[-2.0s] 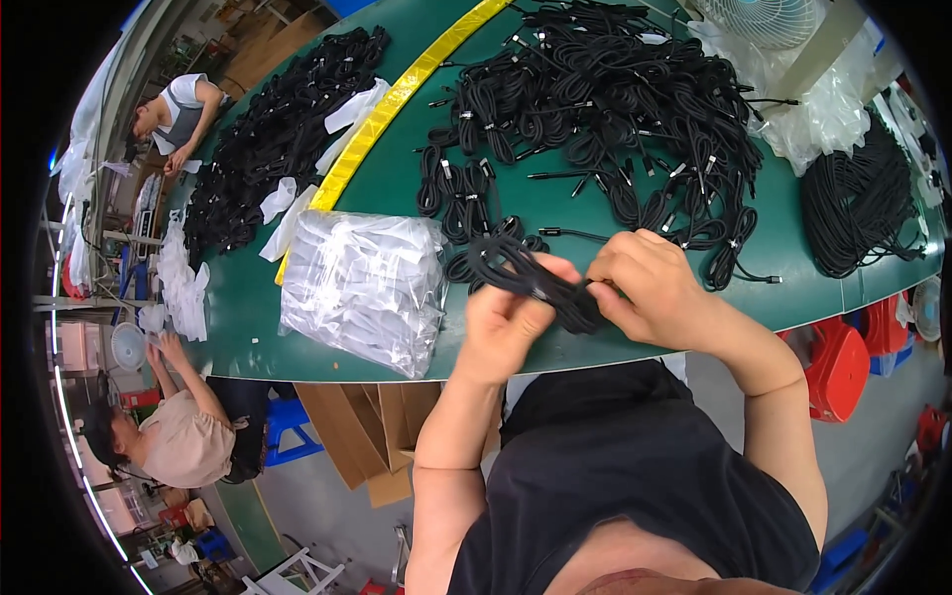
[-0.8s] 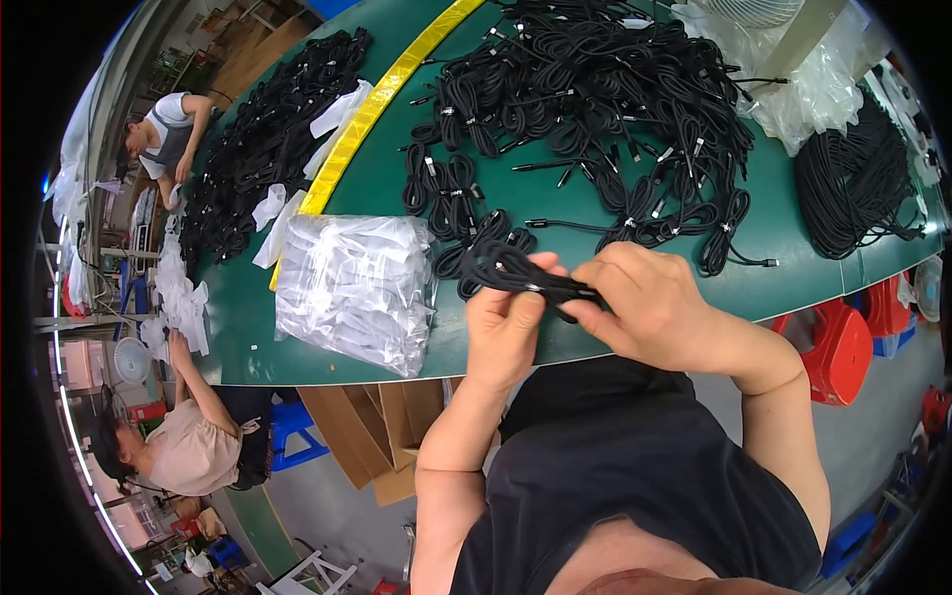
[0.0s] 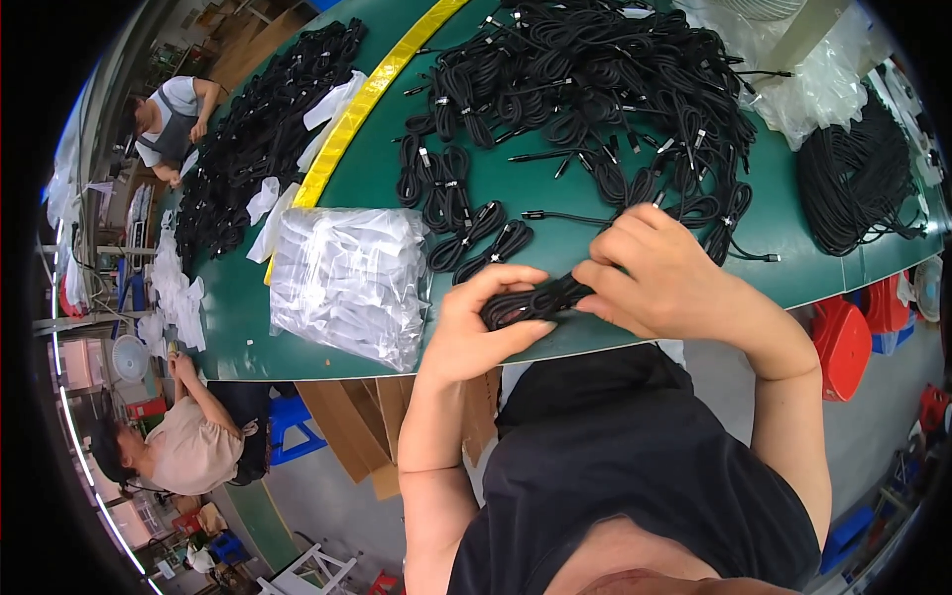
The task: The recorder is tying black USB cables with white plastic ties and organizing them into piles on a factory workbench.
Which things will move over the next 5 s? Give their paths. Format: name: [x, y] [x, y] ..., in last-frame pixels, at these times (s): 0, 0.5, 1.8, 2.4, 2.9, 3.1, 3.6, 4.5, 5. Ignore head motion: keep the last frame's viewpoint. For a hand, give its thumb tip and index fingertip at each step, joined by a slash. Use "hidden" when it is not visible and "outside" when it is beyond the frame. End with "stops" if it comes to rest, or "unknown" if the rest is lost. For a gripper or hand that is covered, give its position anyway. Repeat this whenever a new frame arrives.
coiled black USB cable: [544, 299] [523, 274] [538, 256] [558, 264] [464, 155] [476, 177] stops
coiled black USB cable: hidden hidden hidden hidden hidden [629, 195] [578, 220] [497, 234] [552, 270]
left hand: [546, 332]/[535, 275] [550, 299]/[544, 257] [542, 285]/[524, 222] [495, 271]/[511, 240] [424, 240]/[464, 218] [479, 251]/[506, 231] [576, 224]/[544, 171] [512, 256]/[510, 198] [529, 268]/[568, 227]
right hand: [594, 303]/[589, 276] [588, 296]/[589, 282] [583, 276]/[569, 247] [605, 261]/[592, 245] [602, 222]/[604, 185] [614, 196]/[613, 176] [606, 217]/[589, 190] [586, 266]/[589, 253] [577, 278]/[565, 215]

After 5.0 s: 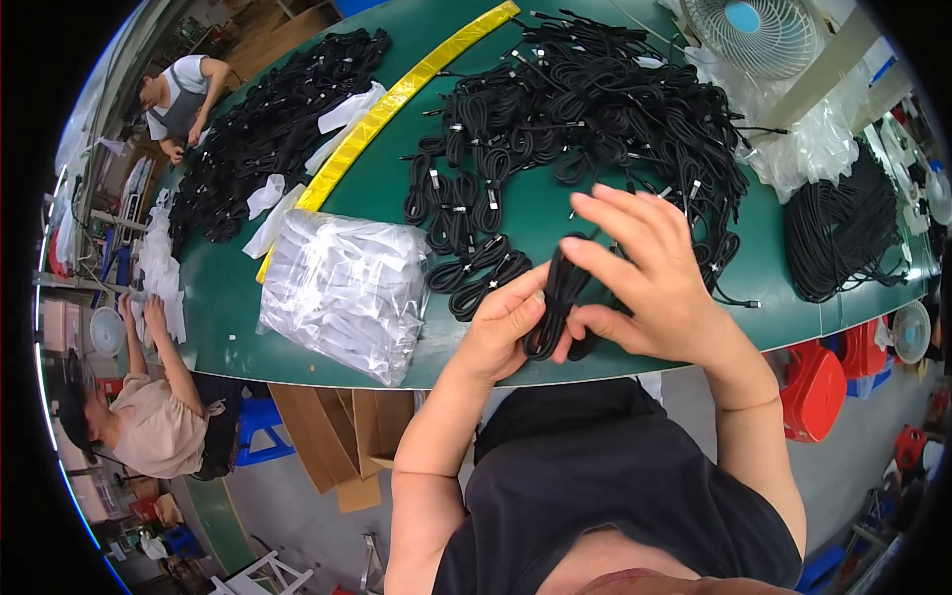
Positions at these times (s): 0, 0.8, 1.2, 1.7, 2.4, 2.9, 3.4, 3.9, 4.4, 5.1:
coiled black USB cable: [558, 297] [547, 297] [521, 293] [524, 295] [542, 297] [547, 301] [570, 288] [568, 290] [480, 204] [466, 199]
coiled black USB cable: [585, 342] [585, 342] [585, 342] [585, 342] [585, 342] [585, 342] [585, 342] [585, 342] [603, 325] [571, 297]
left hand: [536, 293]/[573, 260] [522, 311]/[545, 280] [517, 305]/[528, 264] [525, 311]/[532, 269] [543, 316]/[548, 274] [543, 321]/[551, 277] [509, 294]/[522, 258] [502, 284]/[517, 264] [454, 254]/[440, 229] [581, 330]/[585, 306]
right hand: [581, 307]/[580, 248] [581, 320]/[578, 278] [581, 324]/[574, 293] [590, 320]/[585, 301] [592, 325]/[593, 295] [606, 300]/[575, 282] [611, 302]/[603, 265] [609, 287]/[595, 265] [624, 323]/[605, 304] [595, 322]/[597, 297]

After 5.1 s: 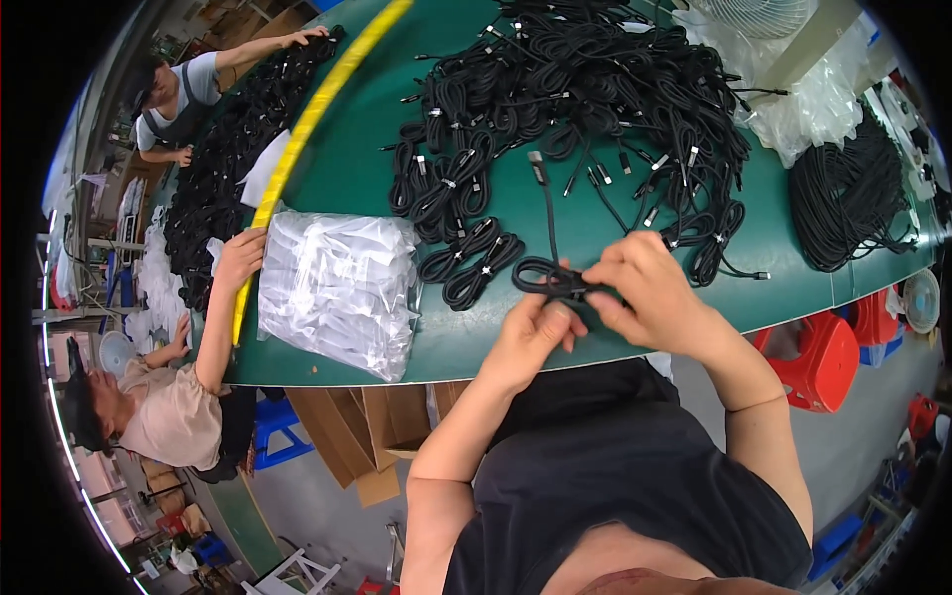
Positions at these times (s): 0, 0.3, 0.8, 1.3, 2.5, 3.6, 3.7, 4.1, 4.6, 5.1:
coiled black USB cable: [562, 283] [536, 293] [541, 296] [545, 309] [532, 276] [530, 281] [542, 283] [567, 312] [553, 277] [484, 245]
left hand: [581, 313]/[585, 286] [538, 299]/[540, 271] [545, 301]/[553, 274] [520, 291]/[562, 261] [542, 283]/[540, 264] [543, 280]/[550, 269] [561, 291]/[569, 283] [565, 313]/[583, 307] [527, 296]/[541, 268] [472, 274]/[480, 246]
right hand: [595, 304]/[594, 278] [604, 309]/[601, 291] [591, 315]/[591, 300] [600, 293]/[584, 274] [596, 309]/[594, 299] [576, 314]/[582, 278] [567, 306]/[574, 257] [566, 274]/[546, 254] [577, 249]/[569, 238] [575, 239]/[566, 209]

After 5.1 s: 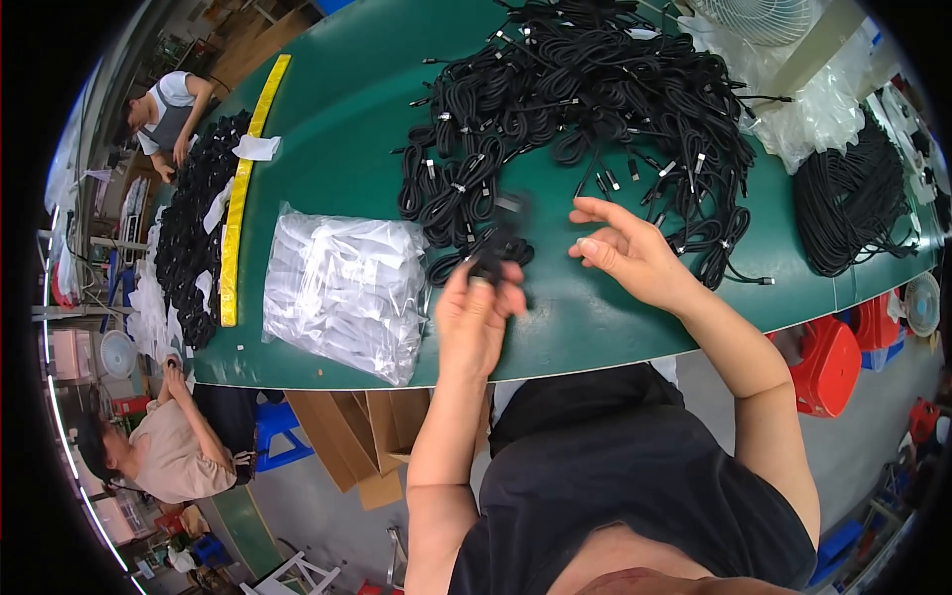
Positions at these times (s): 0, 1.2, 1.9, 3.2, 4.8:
coiled black USB cable: [495, 250] [389, 188] stops
coiled black USB cable: hidden [534, 245] [551, 267] [538, 301] [549, 272]
left hand: [483, 278]/[490, 251] [508, 239]/[546, 228] [553, 282]/[553, 249] [559, 307]/[560, 280] [554, 287]/[564, 250]
right hand: [585, 245]/[576, 215] [584, 262]/[578, 250] [578, 283]/[580, 275] [576, 301]/[589, 270] [581, 311]/[589, 287]

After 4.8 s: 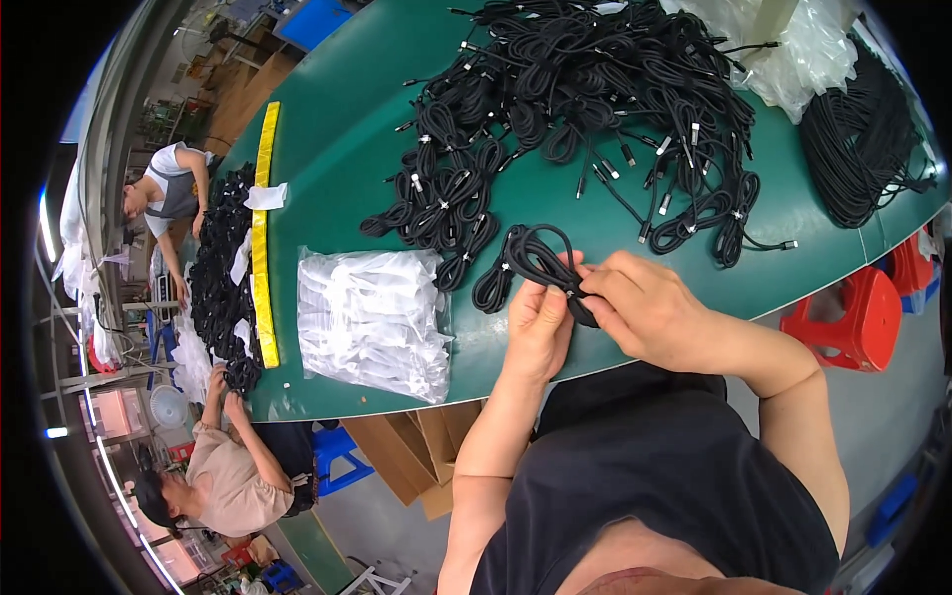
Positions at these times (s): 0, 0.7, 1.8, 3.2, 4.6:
coiled black USB cable: [555, 278] [629, 313] [489, 207] stops
coiled black USB cable: hidden hidden [583, 276] [557, 270] [527, 278]
left hand: [560, 294]/[567, 252] [624, 330]/[639, 312] [550, 274]/[578, 245] [534, 282]/[563, 252] [527, 296]/[535, 250]
right hand: [591, 313]/[595, 288] [605, 233]/[586, 235] [629, 262]/[578, 243] [601, 253]/[600, 204] [603, 292]/[606, 275]

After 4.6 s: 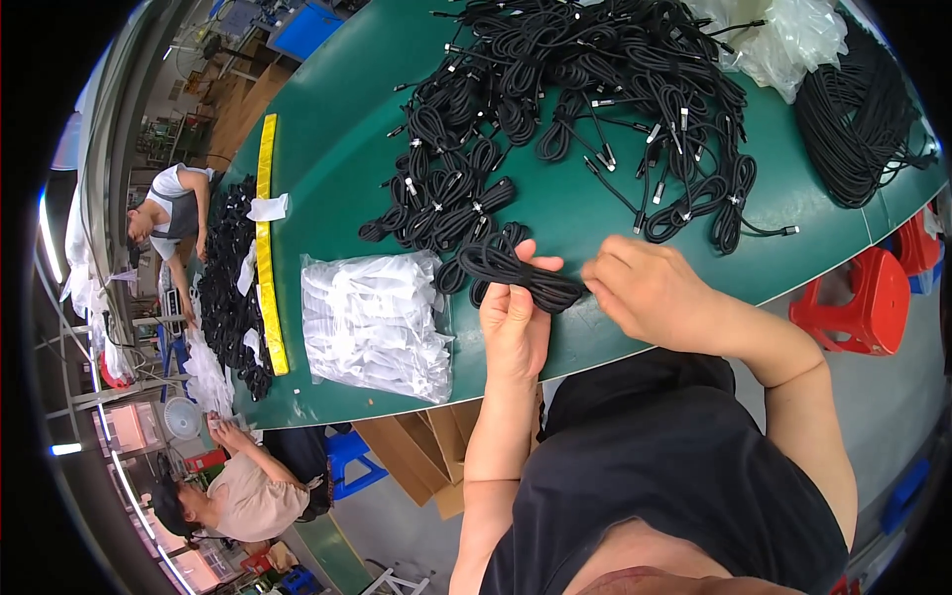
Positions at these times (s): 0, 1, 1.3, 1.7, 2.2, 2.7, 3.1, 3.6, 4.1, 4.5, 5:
coiled black USB cable: [521, 275] [573, 300] [564, 289] [570, 283] [573, 287] [597, 276] [618, 296] [533, 247] [501, 244] stops
coiled black USB cable: [559, 129] [559, 129] [559, 129] [559, 129] [559, 129] [559, 129] [559, 129] [566, 141] [551, 274] [547, 269] [540, 276]
left hand: [521, 293]/[528, 247] [543, 301]/[591, 280] [550, 292]/[581, 271] [561, 291]/[584, 274] [560, 288]/[583, 281] [580, 303]/[572, 269] [606, 305]/[620, 298] [535, 280]/[557, 261] [530, 294]/[559, 258] [549, 296]/[555, 263] [549, 305]/[551, 267]
right hand: [598, 286]/[599, 268] [580, 254]/[557, 242] [587, 239]/[585, 232] [580, 279]/[597, 284] [580, 275]/[599, 270] [607, 203]/[581, 208] [603, 194]/[589, 226] [578, 156]/[584, 152] [601, 278]/[600, 265] [592, 296]/[599, 281] [604, 285]/[595, 252]

